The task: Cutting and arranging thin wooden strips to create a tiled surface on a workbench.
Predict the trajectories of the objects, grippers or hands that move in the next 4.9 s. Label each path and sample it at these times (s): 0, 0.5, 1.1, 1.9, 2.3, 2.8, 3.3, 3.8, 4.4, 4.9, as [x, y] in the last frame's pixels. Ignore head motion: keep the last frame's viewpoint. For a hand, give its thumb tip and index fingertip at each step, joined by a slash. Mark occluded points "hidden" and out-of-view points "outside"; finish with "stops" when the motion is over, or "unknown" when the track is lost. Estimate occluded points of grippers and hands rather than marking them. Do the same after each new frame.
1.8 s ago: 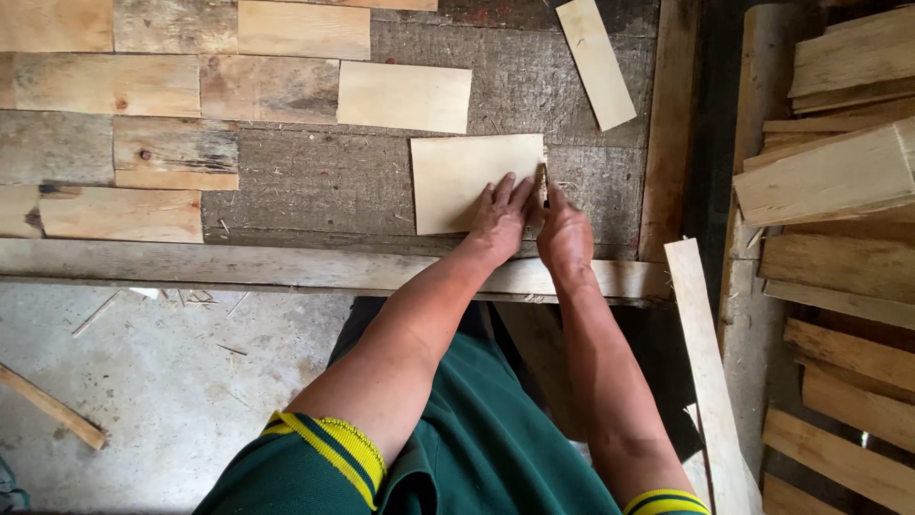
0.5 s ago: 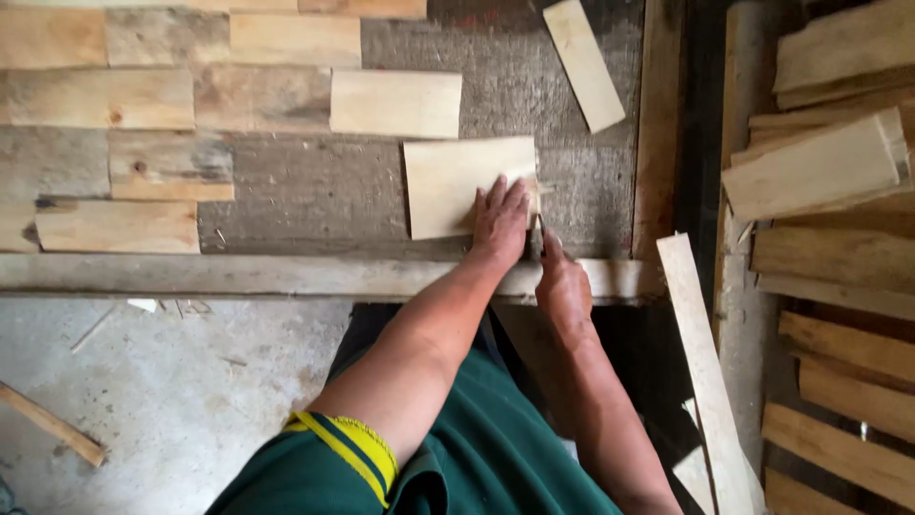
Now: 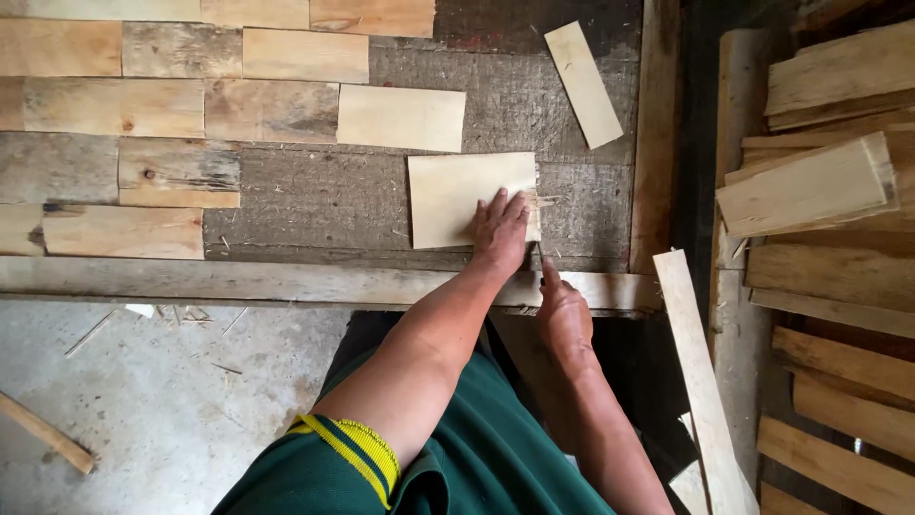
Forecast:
red utility knife: [540, 263] [575, 230] [540, 187] [540, 249] [556, 243] [554, 218] [543, 231] [537, 257] [548, 218] [546, 242]
right hand: [547, 290]/[544, 263] [581, 239]/[577, 233] [547, 204]/[545, 182] [547, 272]/[542, 249] [563, 261]/[557, 231] [565, 236]/[555, 204] [547, 246]/[538, 223] [549, 287]/[546, 252] [553, 241]/[553, 211] [552, 262]/[549, 234]

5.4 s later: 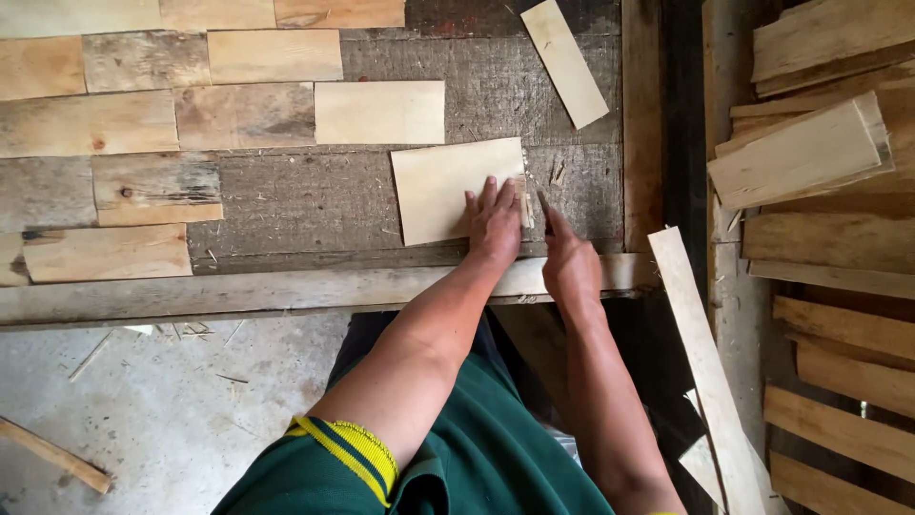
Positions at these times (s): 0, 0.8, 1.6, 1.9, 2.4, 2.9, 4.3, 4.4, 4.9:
wide pale wood veneer sheet: [457, 190] [461, 189] [457, 198] [459, 199] [430, 220] [275, 258] [385, 252] [375, 256] [322, 284]
red utility knife: [546, 216] [545, 251] [603, 176] [599, 206] stops
left hand: [508, 219]/[516, 192] [518, 223]/[518, 194] [408, 226]/[392, 209] [403, 236]/[397, 226] [387, 260]/[385, 251] [264, 322]/[259, 314] [357, 267]/[357, 261] [348, 271]/[347, 266] [287, 304]/[315, 303]
right hand: [556, 236]/[554, 210] [554, 271]/[547, 245] [588, 216]/[608, 178] [540, 201]/[538, 193] [554, 194]/[551, 165] [522, 183]/[511, 144] [530, 223]/[532, 222] [530, 220]/[534, 216] [290, 354]/[260, 348]

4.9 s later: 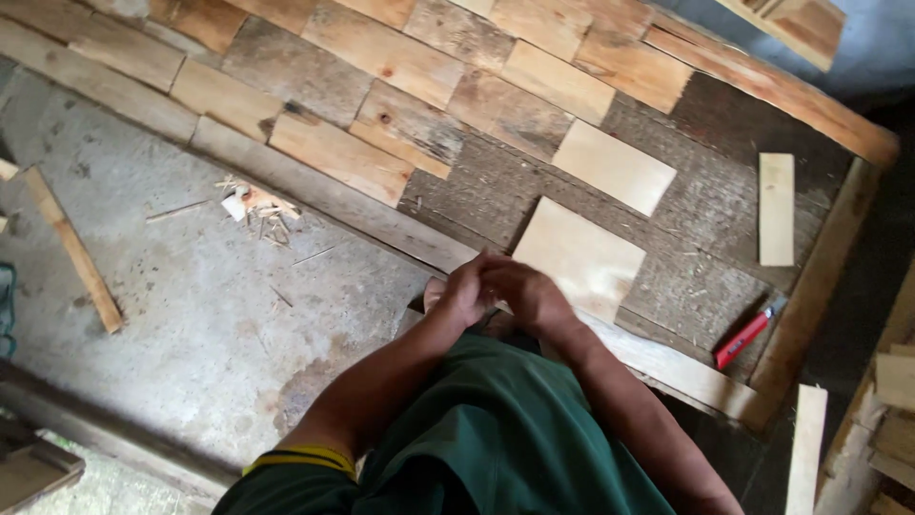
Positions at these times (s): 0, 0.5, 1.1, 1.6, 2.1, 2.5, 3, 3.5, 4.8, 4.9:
wide pale wood veneer sheet: [576, 260] [576, 260] [576, 260] [615, 238] [582, 195] [564, 170] [562, 166] [561, 163] [557, 146] [554, 148]
red utility knife: [748, 333] [748, 333] [748, 333] [748, 333] [748, 333] [748, 333] [748, 333] [748, 333] [799, 295] [794, 296]
left hand: [485, 249]/[509, 262] [354, 302]/[364, 303] [355, 203]/[357, 205] [546, 242]/[544, 235] [506, 206]/[507, 200] [487, 188]/[491, 180] [486, 186]/[491, 177] [485, 185]/[490, 176] [512, 220]/[508, 192] [511, 222]/[504, 189]
right hand: [507, 293]/[489, 273] [480, 297]/[471, 289] [629, 281]/[632, 276] [660, 276]/[667, 271] [622, 236]/[631, 228] [603, 212]/[611, 202] [600, 211]/[609, 204] [601, 209]/[609, 201] [757, 306]/[782, 305] [756, 308]/[779, 310]

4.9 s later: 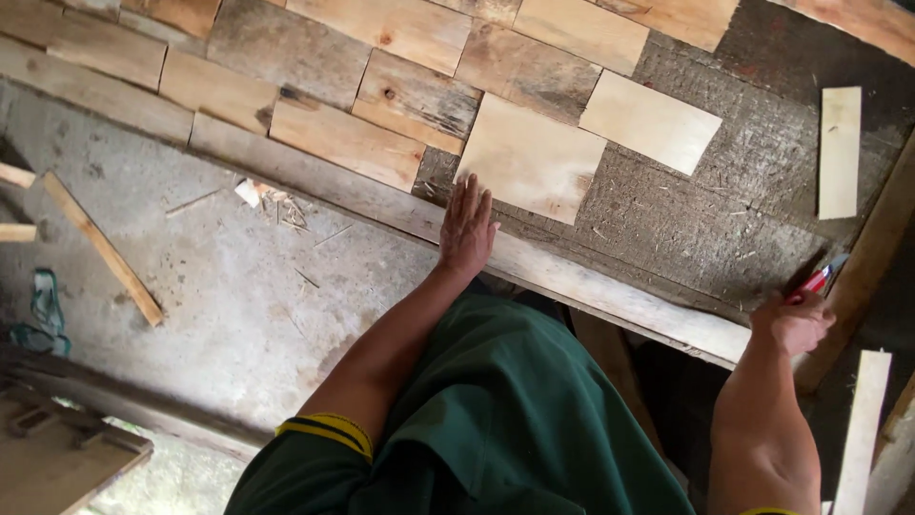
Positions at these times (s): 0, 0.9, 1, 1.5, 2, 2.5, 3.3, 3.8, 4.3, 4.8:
wide pale wood veneer sheet: [530, 156] [529, 160] [530, 160] [528, 155] [530, 157] [531, 155] [539, 174] [588, 230] [732, 215] [733, 210]
red utility knife: [814, 283] [615, 216] [551, 209] [500, 178] [501, 177] [499, 176] [509, 192] [574, 286] [730, 292] [757, 276]
left hand: [497, 224]/[487, 188] [494, 218]/[480, 182] [492, 218]/[483, 184] [490, 222]/[479, 184] [487, 220]/[480, 184] [487, 219]/[481, 184] [459, 181]/[457, 172] [531, 243]/[534, 231] [662, 258]/[659, 254] [687, 261]/[684, 255]
right hand: [771, 296]/[796, 297] [631, 229]/[617, 222] [558, 224]/[555, 213] [520, 181]/[511, 182] [521, 181]/[510, 179] [520, 185]/[510, 181] [532, 200]/[527, 195] [608, 289]/[591, 280] [766, 293]/[767, 302] [816, 282]/[828, 297]

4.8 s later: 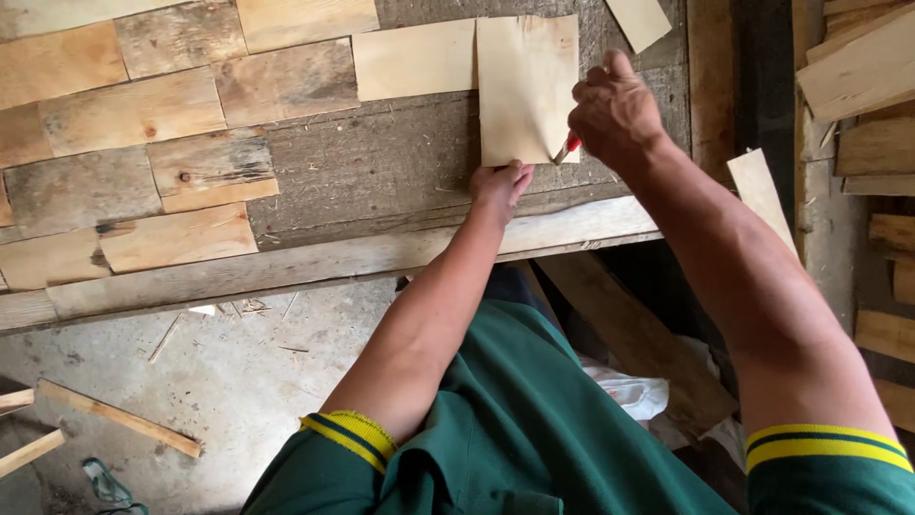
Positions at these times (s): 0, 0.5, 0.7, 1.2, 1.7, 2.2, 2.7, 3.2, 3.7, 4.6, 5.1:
wide pale wood veneer sheet: [528, 90] [541, 77] [542, 78] [539, 79] [541, 78] [539, 84] [544, 78] stops
red utility knife: [570, 145] [575, 141] [579, 140] [588, 150] [612, 147] [577, 68] [571, 43] [574, 33] [567, 37] stops
left hand: [520, 163]/[518, 158] [539, 170]/[551, 149] [553, 160]/[545, 136] [537, 177]/[554, 152] [535, 181]/[556, 152] [541, 172]/[542, 159] [540, 180]/[558, 151] [535, 173]/[559, 143] stops
right hand: [607, 122]/[622, 131] [614, 123]/[624, 130] [611, 125]/[624, 126] [620, 153]/[614, 145] [637, 143]/[623, 148] [594, 102]/[588, 56] [582, 81]/[577, 34] [596, 60]/[586, 32] [588, 64]/[582, 36] [587, 81]/[580, 31] [589, 80]/[579, 35]

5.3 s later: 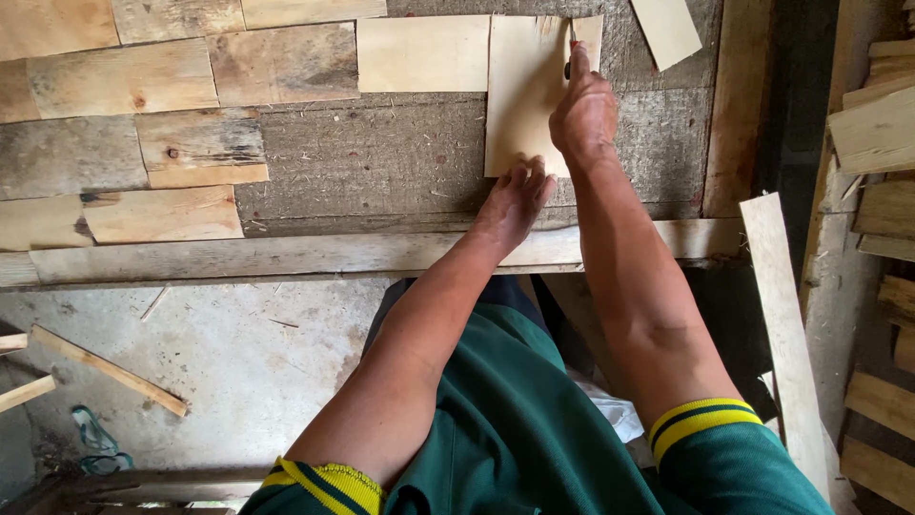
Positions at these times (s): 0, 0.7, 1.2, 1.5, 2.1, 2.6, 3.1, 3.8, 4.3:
red utility knife: [572, 54] [572, 68] [571, 83] [569, 100] [573, 115] [570, 125] [565, 138] [570, 154] [569, 168]
right hand: [589, 96]/[587, 44] [594, 101]/[589, 63] [590, 119]/[587, 79] [576, 133]/[583, 100] [553, 147]/[584, 101] [561, 165]/[582, 126] [566, 179]/[580, 138] [580, 186]/[588, 154] [572, 203]/[578, 166]

